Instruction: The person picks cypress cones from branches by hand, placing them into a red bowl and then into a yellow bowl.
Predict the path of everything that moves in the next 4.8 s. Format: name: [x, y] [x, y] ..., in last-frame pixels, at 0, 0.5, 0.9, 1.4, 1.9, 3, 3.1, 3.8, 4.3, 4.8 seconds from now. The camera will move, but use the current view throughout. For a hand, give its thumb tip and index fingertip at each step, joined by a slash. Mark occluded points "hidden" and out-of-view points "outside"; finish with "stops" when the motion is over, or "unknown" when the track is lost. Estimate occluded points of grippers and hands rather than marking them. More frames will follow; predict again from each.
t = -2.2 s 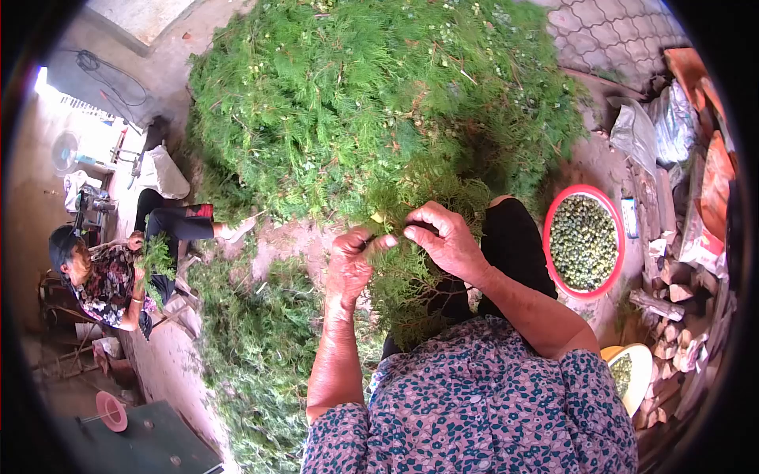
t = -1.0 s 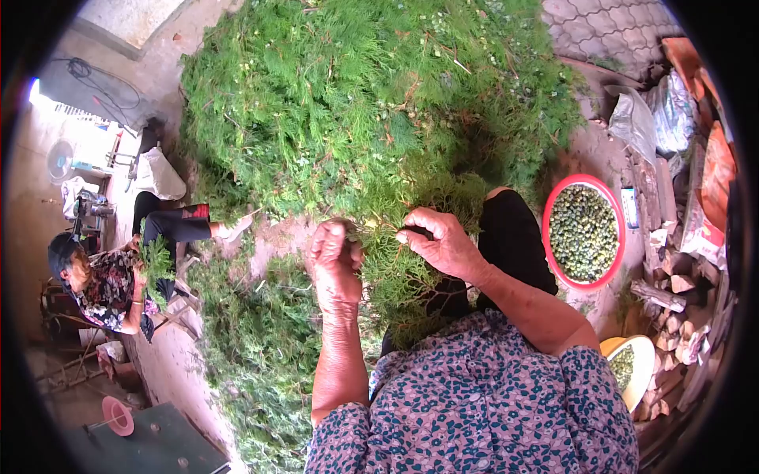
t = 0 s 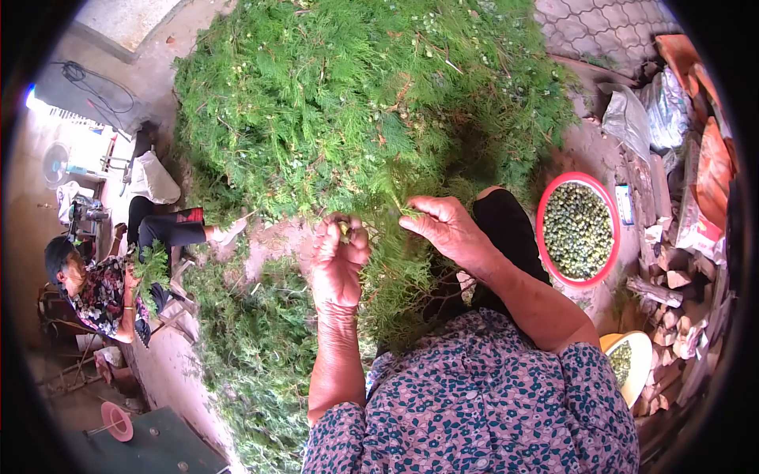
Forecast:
large forked cypress branch: [403, 255] [381, 245] [399, 247] [408, 192] [420, 96] [402, 84] [400, 83] [254, 167] [274, 168] [302, 167]
left hand: [328, 227]/[341, 217] [485, 250]/[463, 205] [491, 305]/[483, 255] [486, 311]/[504, 289] [423, 269]/[428, 242] [418, 175]/[427, 171] [405, 171]/[412, 167] [309, 173]/[328, 182] [323, 187]/[346, 197] [309, 227]/[318, 228]
right hand: [404, 225]/[404, 219] [462, 217]/[443, 207] [597, 205]/[588, 206] [487, 243]/[478, 241] [460, 144]/[453, 137] [420, 141]/[413, 135] [411, 142]/[405, 135] [447, 134]/[439, 132] [453, 132]/[445, 130] [457, 133]/[450, 131]

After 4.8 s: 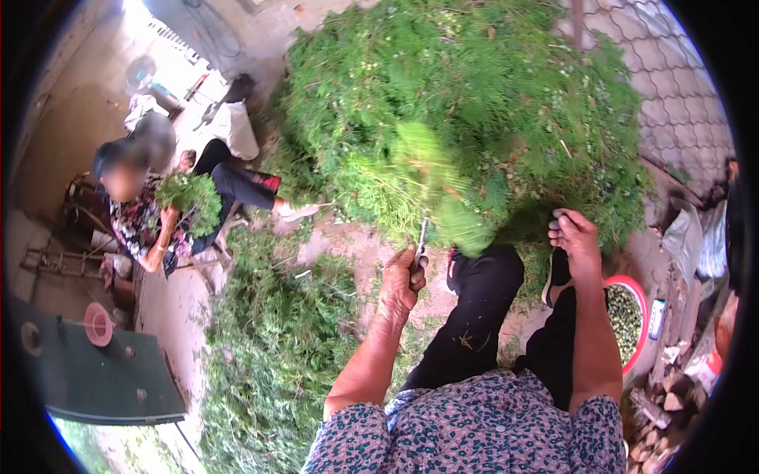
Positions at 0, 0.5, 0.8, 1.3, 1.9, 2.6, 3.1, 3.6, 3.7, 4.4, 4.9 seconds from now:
large forked cypress branch: [417, 190] [243, 319] hidden hidden hidden hidden hidden hidden hidden hidden hidden
small cypress sprig: hidden hidden hidden hidden hidden hidden hidden [462, 90] [468, 91] [504, 126] [513, 140]
left hand: [407, 248]/[415, 251] [249, 355]/[253, 352] [217, 379]/[226, 377] [486, 172]/[484, 168] [505, 154]/[506, 151] [449, 136]/[450, 136] [453, 138]/[453, 137] [458, 137]/[460, 137] [457, 137]/[459, 137] [485, 124]/[483, 129] [506, 133]/[500, 131]
right hand: [563, 217]/[557, 212] [568, 218]/[563, 214] [579, 219]/[574, 215] [575, 223]/[570, 220] [549, 116]/[550, 112] [454, 100]/[453, 106] [447, 95]/[437, 80] [458, 102]/[468, 100] [467, 102]/[476, 100] [503, 134]/[502, 133] [546, 134]/[548, 126]

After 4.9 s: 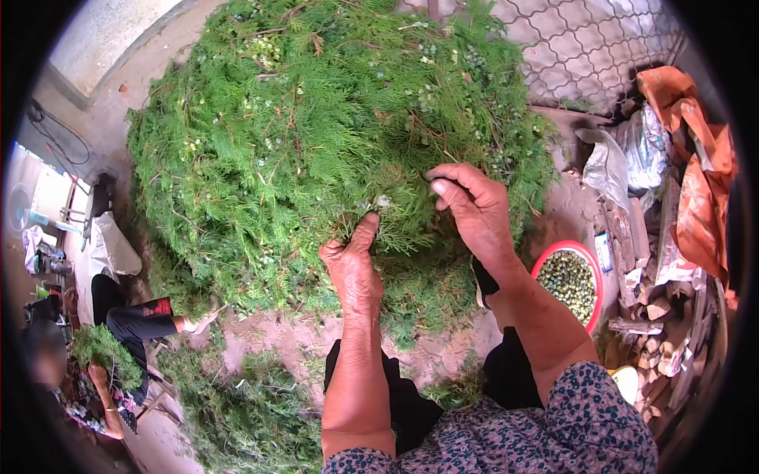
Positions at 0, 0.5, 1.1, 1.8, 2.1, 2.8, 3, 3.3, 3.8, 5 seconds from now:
small cypress sprig: [382, 220] [410, 239] [409, 237] [415, 240] [419, 252] [334, 258] [278, 315] hidden hidden hidden
left hand: [369, 215]/[359, 212] [399, 225]/[387, 214] [421, 230]/[406, 229] [425, 235]/[414, 228] [397, 217]/[393, 220] [324, 252]/[319, 243] [280, 325]/[273, 319] [279, 456]/[273, 461] [318, 371]/[315, 366] [340, 315]/[335, 311]
right hand: [430, 196]/[429, 180] [424, 210]/[417, 201] [420, 217]/[414, 212] [421, 223]/[414, 208] [461, 191]/[452, 186] [597, 257]/[599, 247] [579, 238]/[576, 226] [517, 268]/[510, 253] [470, 275]/[467, 266] [470, 270]/[465, 265]

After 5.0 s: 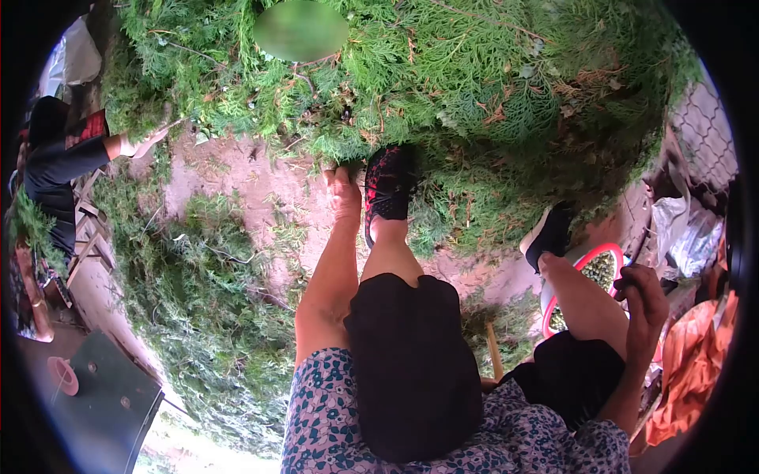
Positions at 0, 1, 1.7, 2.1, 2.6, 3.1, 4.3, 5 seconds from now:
handful of green and brown cypress cones: hidden hidden [303, 185] [298, 195] [292, 207] hidden [286, 173] hidden
left hand: [351, 177]/[347, 169] [373, 182]/[375, 170] [283, 171]/[293, 177] [260, 163]/[248, 152] [286, 187]/[282, 193] [280, 142]/[280, 134] [280, 160]/[280, 157] [286, 161]/[284, 162]
right hand: [631, 288]/[627, 272] [630, 293]/[625, 281] [625, 291]/[619, 282] [616, 278]/[609, 269] [616, 294]/[609, 283] [613, 303]/[608, 289] [613, 286]/[604, 276] [609, 286]/[601, 274]

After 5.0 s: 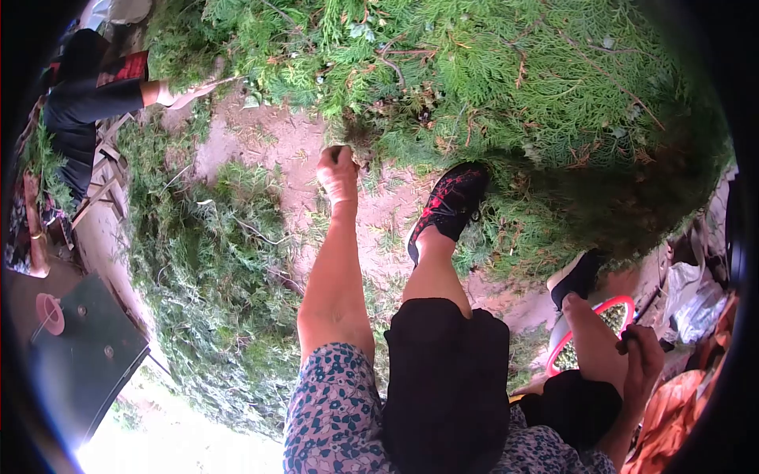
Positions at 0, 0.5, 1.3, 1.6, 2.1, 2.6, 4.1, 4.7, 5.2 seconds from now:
handful of green and brown cypress cones: hidden hidden [301, 211] [313, 204] [332, 193] [353, 181] hidden hidden hidden
left hand: [345, 148]/[342, 148] [332, 191]/[326, 191] [295, 197]/[294, 196] [361, 170]/[355, 161] [349, 176]/[347, 176] [350, 166]/[350, 165] [358, 165]/[361, 149] [358, 179]/[363, 169] [359, 140]/[354, 132]

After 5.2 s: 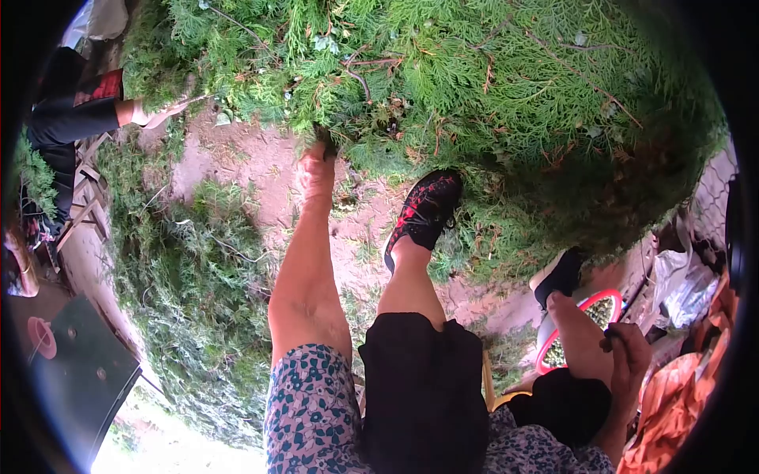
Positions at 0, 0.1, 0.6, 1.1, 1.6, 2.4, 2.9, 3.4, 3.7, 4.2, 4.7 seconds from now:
handful of green and brown cypress cones: hidden hidden hidden [328, 200] [341, 227] [465, 459] outside [608, 473] [604, 419] hidden hidden
left hand: [330, 154]/[324, 146] [331, 164]/[325, 159] [337, 169]/[335, 165] [322, 179]/[324, 175] [357, 176]/[349, 166] outside unknown
right hand: [618, 340]/[613, 331] [619, 340]/[614, 331] [619, 340]/[613, 331] [618, 341]/[614, 331] [621, 343]/[616, 333] [632, 409]/[623, 389] unknown

